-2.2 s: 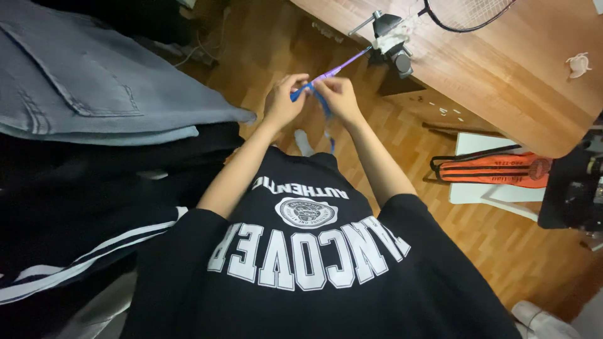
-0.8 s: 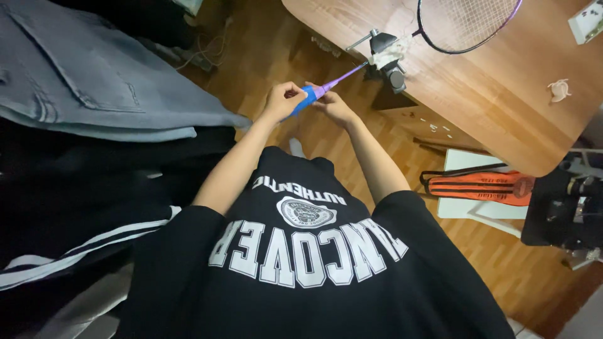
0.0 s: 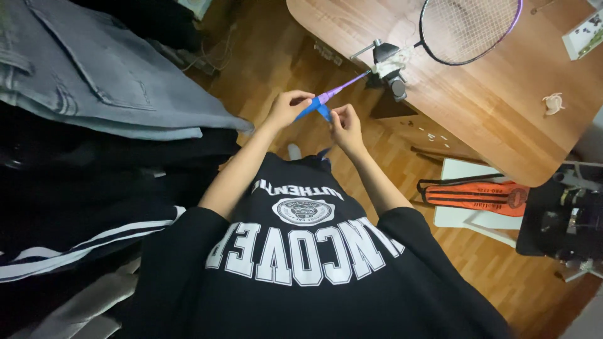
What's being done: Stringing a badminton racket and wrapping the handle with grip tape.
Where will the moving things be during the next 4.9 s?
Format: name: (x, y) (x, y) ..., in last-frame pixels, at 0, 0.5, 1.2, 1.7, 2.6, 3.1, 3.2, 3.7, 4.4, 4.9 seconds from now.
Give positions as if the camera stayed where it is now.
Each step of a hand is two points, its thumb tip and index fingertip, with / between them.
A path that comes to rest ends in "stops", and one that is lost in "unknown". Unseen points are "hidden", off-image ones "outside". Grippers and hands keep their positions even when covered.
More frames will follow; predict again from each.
blue grip tape: (316, 107) (323, 103) (309, 100) (302, 106) (318, 100) (305, 104) (303, 104) (306, 108) (308, 105) (312, 100)
left hand: (310, 102)/(313, 97) (320, 105)/(316, 98) (313, 94)/(308, 91) (311, 93)/(314, 94) (313, 100)/(312, 98) (308, 93)/(308, 94) (308, 93)/(308, 94) (311, 95)/(311, 101) (304, 85)/(299, 84) (321, 105)/(321, 89)
right hand: (330, 112)/(333, 114) (335, 85)/(334, 90) (327, 78)/(322, 81) (313, 105)/(307, 100) (326, 68)/(318, 93) (325, 102)/(319, 104) (312, 103)/(310, 94) (316, 104)/(322, 81) (327, 102)/(326, 105) (322, 98)/(318, 101)

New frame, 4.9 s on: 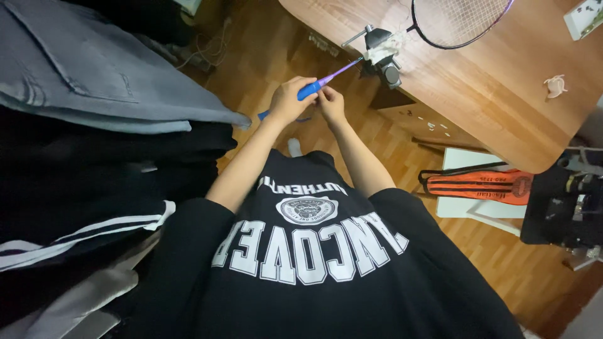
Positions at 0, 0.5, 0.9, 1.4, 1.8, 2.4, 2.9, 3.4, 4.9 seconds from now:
blue grip tape: (307, 91) (321, 94) (302, 81) (302, 86) (299, 92) (314, 80) (307, 79) (302, 86) (313, 81)
left hand: (315, 96)/(315, 79) (318, 101)/(316, 82) (312, 76)/(306, 76) (318, 78)/(307, 84) (317, 78)/(300, 92) (310, 85)/(311, 77) (315, 72)/(310, 78) (315, 74)/(310, 82) (316, 75)/(314, 78)
right hand: (318, 89)/(314, 92) (346, 96)/(344, 109) (330, 42)/(318, 49) (326, 87)/(324, 79) (314, 91)/(309, 85) (324, 79)/(323, 99) (358, 59)/(346, 73) (313, 82)/(311, 63) (335, 84)/(330, 76)

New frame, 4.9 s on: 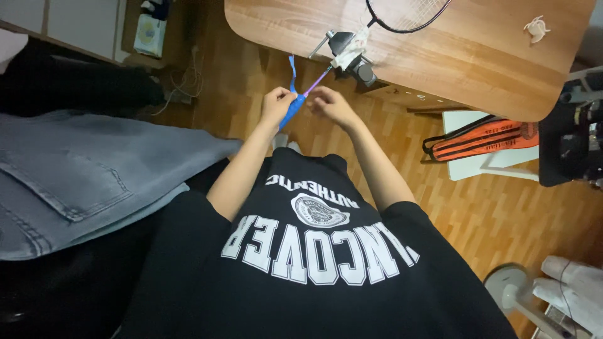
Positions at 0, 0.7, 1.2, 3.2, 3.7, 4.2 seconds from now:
blue grip tape: (294, 103) (285, 117) (292, 103) (241, 30) (274, 22) (274, 22)
purple badminton racket: (366, 28) (366, 28) (366, 28) (370, 59) (379, 45) (379, 45)
left hand: (295, 94)/(294, 97) (299, 92)/(299, 106) (294, 98)/(295, 89) (294, 36)/(295, 34) unknown
right hand: (315, 99)/(309, 92) (301, 100)/(297, 96) (308, 93)/(303, 99) (338, 72)/(365, 65) (357, 103)/(371, 85) (399, 99)/(399, 91)

